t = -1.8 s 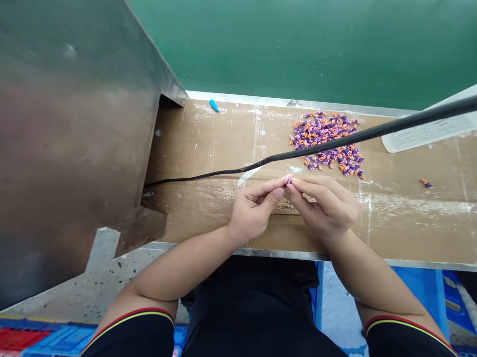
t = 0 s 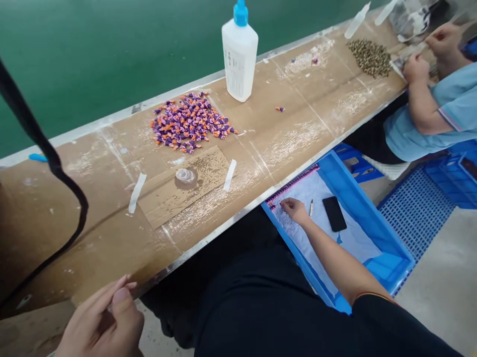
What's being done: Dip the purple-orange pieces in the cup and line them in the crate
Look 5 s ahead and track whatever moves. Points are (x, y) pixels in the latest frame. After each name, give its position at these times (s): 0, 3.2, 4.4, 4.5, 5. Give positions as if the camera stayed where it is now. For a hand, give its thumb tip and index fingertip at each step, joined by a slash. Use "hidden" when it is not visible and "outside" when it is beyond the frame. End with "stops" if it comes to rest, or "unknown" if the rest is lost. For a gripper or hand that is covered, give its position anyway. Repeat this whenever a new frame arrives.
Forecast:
purple-orange piece: hidden (181, 171) (162, 172) (159, 152) (148, 171)
small pink part: hidden hidden hidden (125, 266) (139, 174)
right hand: (281, 202)/(282, 206) (185, 169)/(182, 176) (162, 167)/(167, 173) (162, 156)/(165, 160) (151, 168)/(148, 173)

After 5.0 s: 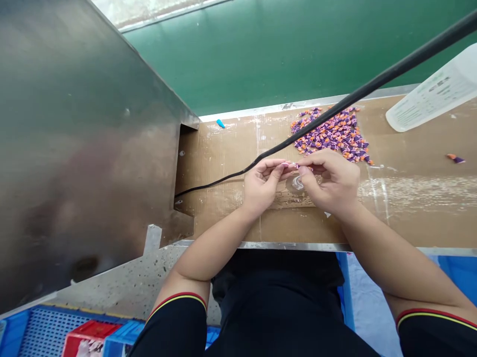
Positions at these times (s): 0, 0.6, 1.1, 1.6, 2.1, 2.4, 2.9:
purple-orange piece: (297, 167) (284, 174) (281, 174) (281, 174) (282, 175) (282, 175) (338, 157)
small pink part: (287, 165) (276, 171) (278, 172) (278, 173) (279, 175) (280, 175) (336, 156)
left hand: (291, 165)/(287, 163) (276, 173)/(276, 171) (279, 176)/(279, 171) (281, 177)/(282, 173) (281, 182)/(282, 173) (280, 184)/(281, 174) (281, 183)/(286, 167)
right hand: (302, 166)/(295, 168) (285, 177)/(279, 175) (283, 176)/(278, 177) (281, 177)/(279, 179) (283, 177)/(281, 178) (283, 178)/(280, 179) (339, 164)/(335, 160)

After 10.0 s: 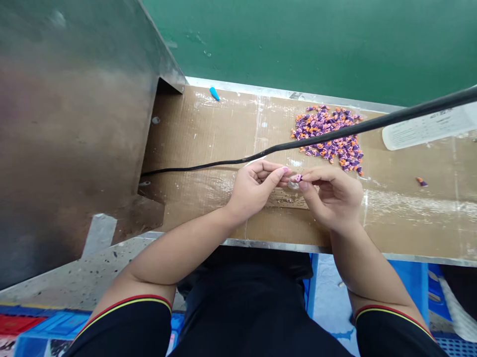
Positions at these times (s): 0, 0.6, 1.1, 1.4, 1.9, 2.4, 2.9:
purple-orange piece: (298, 178) (308, 174) (291, 174) (291, 173) (290, 172) (289, 175) (297, 177)
left hand: (293, 170)/(288, 173) (291, 181)/(297, 177) (283, 162)/(281, 166) (287, 167)/(284, 165) (290, 172)/(289, 168) (291, 176)/(294, 176) (290, 184)/(304, 175)
right hand: (300, 182)/(299, 184) (309, 179)/(307, 175) (291, 179)/(287, 174) (293, 176)/(287, 173) (290, 176)/(287, 176) (289, 177)/(288, 182) (295, 180)/(293, 183)

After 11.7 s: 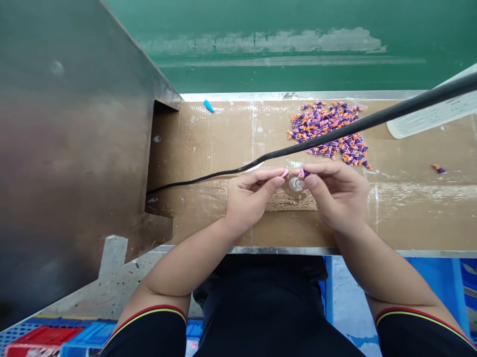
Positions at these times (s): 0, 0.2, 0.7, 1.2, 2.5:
purple-orange piece: (303, 174) (295, 180) (289, 179) (291, 181) (321, 164)
small pink part: (285, 174) (285, 177) (285, 179) (288, 181) (317, 162)
left hand: (288, 180)/(287, 173) (285, 180)/(284, 178) (287, 182)/(284, 179) (288, 184)/(292, 181) (293, 190)/(290, 160)
right hand: (306, 177)/(301, 173) (294, 186)/(293, 185) (288, 185)/(288, 184) (289, 185)/(290, 187) (322, 170)/(319, 161)

